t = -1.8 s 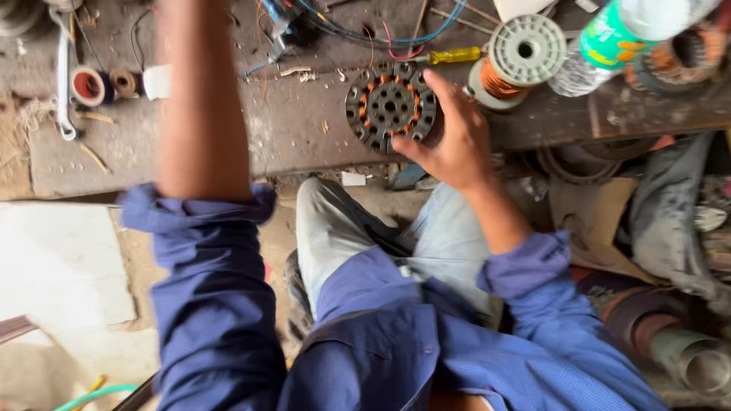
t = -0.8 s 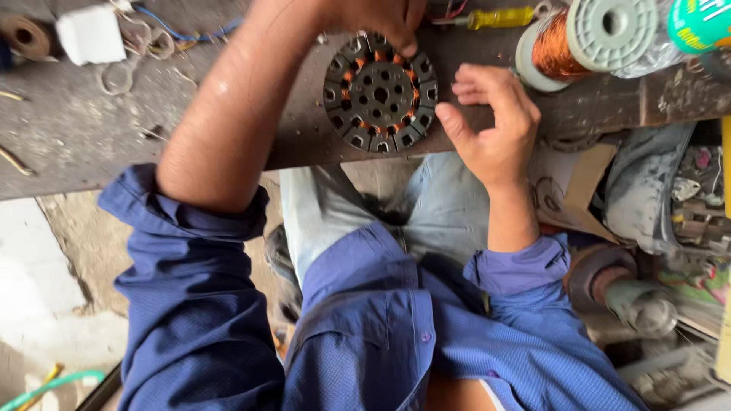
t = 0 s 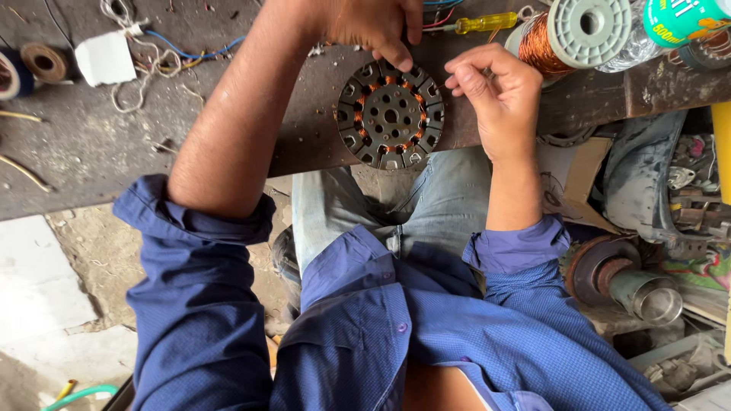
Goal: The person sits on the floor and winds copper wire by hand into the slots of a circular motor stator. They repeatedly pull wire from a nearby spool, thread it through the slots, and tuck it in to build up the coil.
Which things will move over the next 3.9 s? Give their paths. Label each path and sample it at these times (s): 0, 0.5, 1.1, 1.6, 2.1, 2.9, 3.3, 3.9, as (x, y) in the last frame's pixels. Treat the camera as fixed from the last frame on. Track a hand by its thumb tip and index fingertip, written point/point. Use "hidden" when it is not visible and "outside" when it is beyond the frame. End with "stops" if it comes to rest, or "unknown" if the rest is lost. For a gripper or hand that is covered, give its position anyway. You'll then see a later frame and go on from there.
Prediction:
round motor stator with copper coils: (391, 115) (395, 108) (396, 130) (366, 119) (397, 126) (382, 111) (382, 111) (389, 121)
thin copper wire strand: (443, 87) (436, 181) (465, 153) hidden hidden (441, 124) (444, 130) (447, 137)
left hand: (404, 70)/(411, 37) (410, 143)/(404, 43) (413, 169)/(377, 73) (389, 156)/(330, 77) (417, 157)/(371, 107) (334, 195)/(327, 187) (406, 171)/(336, 64) (377, 154)/(360, 105)
right hand: (460, 68)/(455, 69) (463, 80)/(454, 85) (517, 89)/(489, 104) (458, 222)/(442, 220) (437, 209)/(441, 178) (472, 144)/(467, 138) (425, 130)/(446, 91) (458, 106)/(461, 101)

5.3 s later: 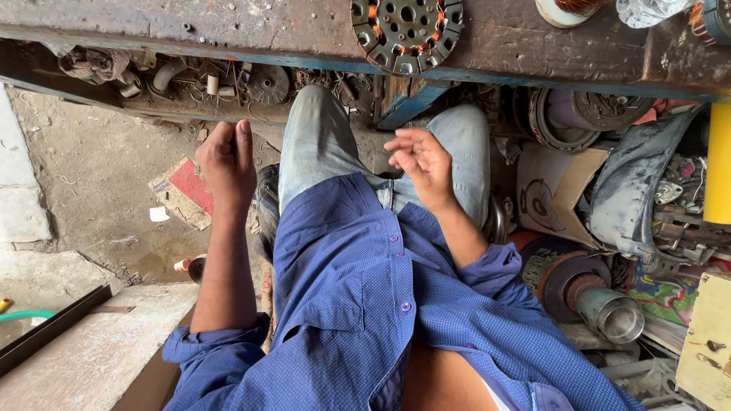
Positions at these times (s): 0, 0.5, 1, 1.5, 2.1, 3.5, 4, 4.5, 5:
thin copper wire strand: (371, 135) (363, 177) (362, 167) (375, 142) (394, 106) hidden (404, 89) (436, 96) (375, 112)
left hand: (245, 123)/(235, 150) (306, 153)/(295, 153) (350, 71)/(360, 16) (382, 69)/(377, 31) (389, 77)/(384, 8) (340, 6)/outside (353, 34)/outside (347, 29)/(335, 3) (345, 28)/(331, 7)
right hand: (401, 154)/(400, 134) (377, 129)/(361, 112) (369, 127)/(359, 106) (395, 138)/(383, 121) (410, 136)/(395, 120) (387, 97)/(366, 92) (396, 102)/(379, 112) (449, 136)/(425, 141) (361, 145)/(351, 138)

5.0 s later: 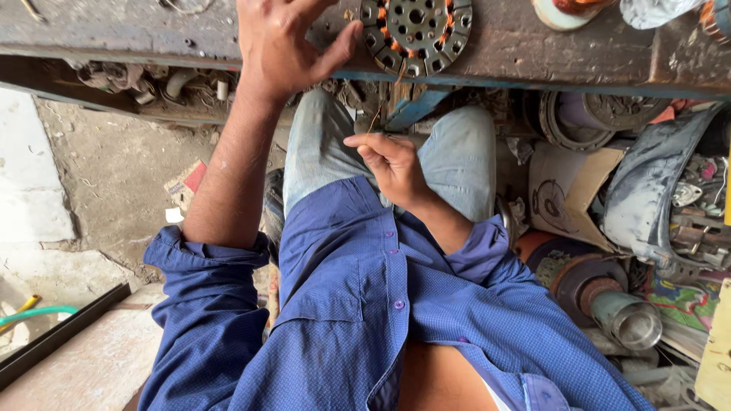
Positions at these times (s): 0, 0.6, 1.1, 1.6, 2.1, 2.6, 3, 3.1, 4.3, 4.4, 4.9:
thin copper wire strand: (376, 114) (401, 82) (389, 87) (397, 100) (426, 104) hidden hidden hidden hidden (405, 96) (429, 101)
left hand: (343, 30)/(328, 9) (345, 30)/(325, 13) (336, 19)/(314, 13) (317, 8)/(305, 19) (311, 5)/(309, 4) outside/(323, 2) (457, 378)/(455, 346) (458, 381)/(456, 346) (386, 133)/(396, 90) (398, 95)/(393, 17) (395, 94)/outside
right hand: (362, 148)/(352, 141) (395, 103)/(374, 99) (375, 106)/(359, 116) (394, 123)/(382, 126) (440, 132)/(427, 134) (438, 142)/(429, 137) (421, 145)/(412, 143) (420, 144)/(411, 142) (412, 137)/(407, 117) (414, 123)/(407, 112) (437, 126)/(423, 126)

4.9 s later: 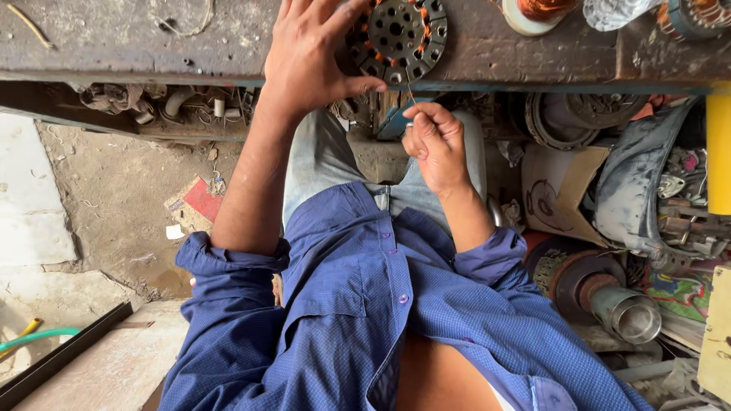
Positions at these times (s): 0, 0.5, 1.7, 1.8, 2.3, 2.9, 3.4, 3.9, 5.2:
round motor stator with copper coils: (395, 30) (398, 28) (402, 22) (401, 23) (400, 22) (404, 20) (408, 22) (405, 27) (403, 31)
thin copper wire strand: (411, 94) (401, 97) (407, 96) (407, 96) (424, 104) (433, 82) hidden hidden hidden
left hand: (377, 88)/outside (371, 84)/(367, 4) (355, 71)/(364, 9) (355, 72)/(365, 8) (356, 72)/(364, 12) (371, 78)/(377, 5) (375, 78)/(382, 20) (373, 85)/(379, 23) (381, 96)/(378, 2)
right hand: (420, 118)/(407, 119) (408, 105)/(394, 93) (390, 118)/(372, 131) (419, 113)/(397, 127) (438, 136)/(410, 138) (481, 83)/(450, 91) (461, 113)/(430, 115) (446, 133)/(414, 141) (444, 113)/(438, 131)

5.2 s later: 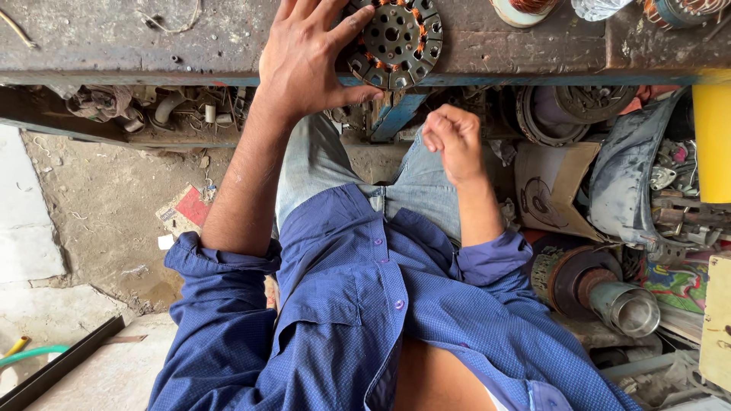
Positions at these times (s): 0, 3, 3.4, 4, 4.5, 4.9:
right hand: (432, 114)/(427, 132) (459, 83)/(462, 118) (456, 94)/(454, 123) (434, 114)/(438, 111) (410, 103)/(401, 99) (413, 108)/(404, 107)

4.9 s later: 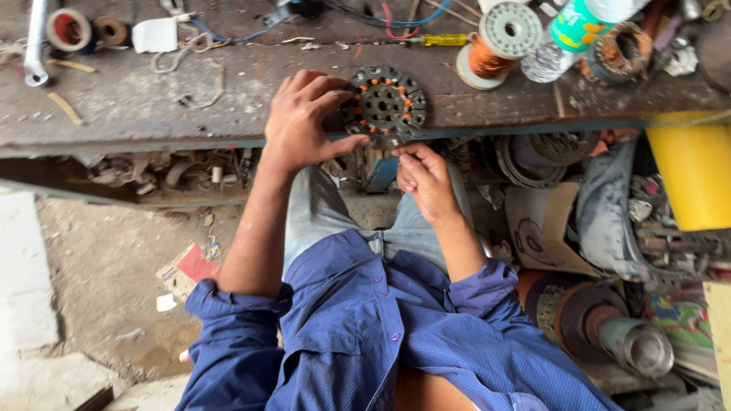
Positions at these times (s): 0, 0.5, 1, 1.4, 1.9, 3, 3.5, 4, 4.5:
thin copper wire strand: (396, 147) (400, 149) (403, 151) hidden hidden (377, 148) (373, 160) (379, 161) (403, 164)
right hand: (404, 158)/(396, 157) (400, 166)/(388, 168) (417, 159)/(405, 160) (419, 157)/(408, 154) (347, 186)/(341, 175) (385, 159)/(369, 168) (364, 174)/(366, 194) (378, 175)/(389, 194) (427, 191)/(432, 216)

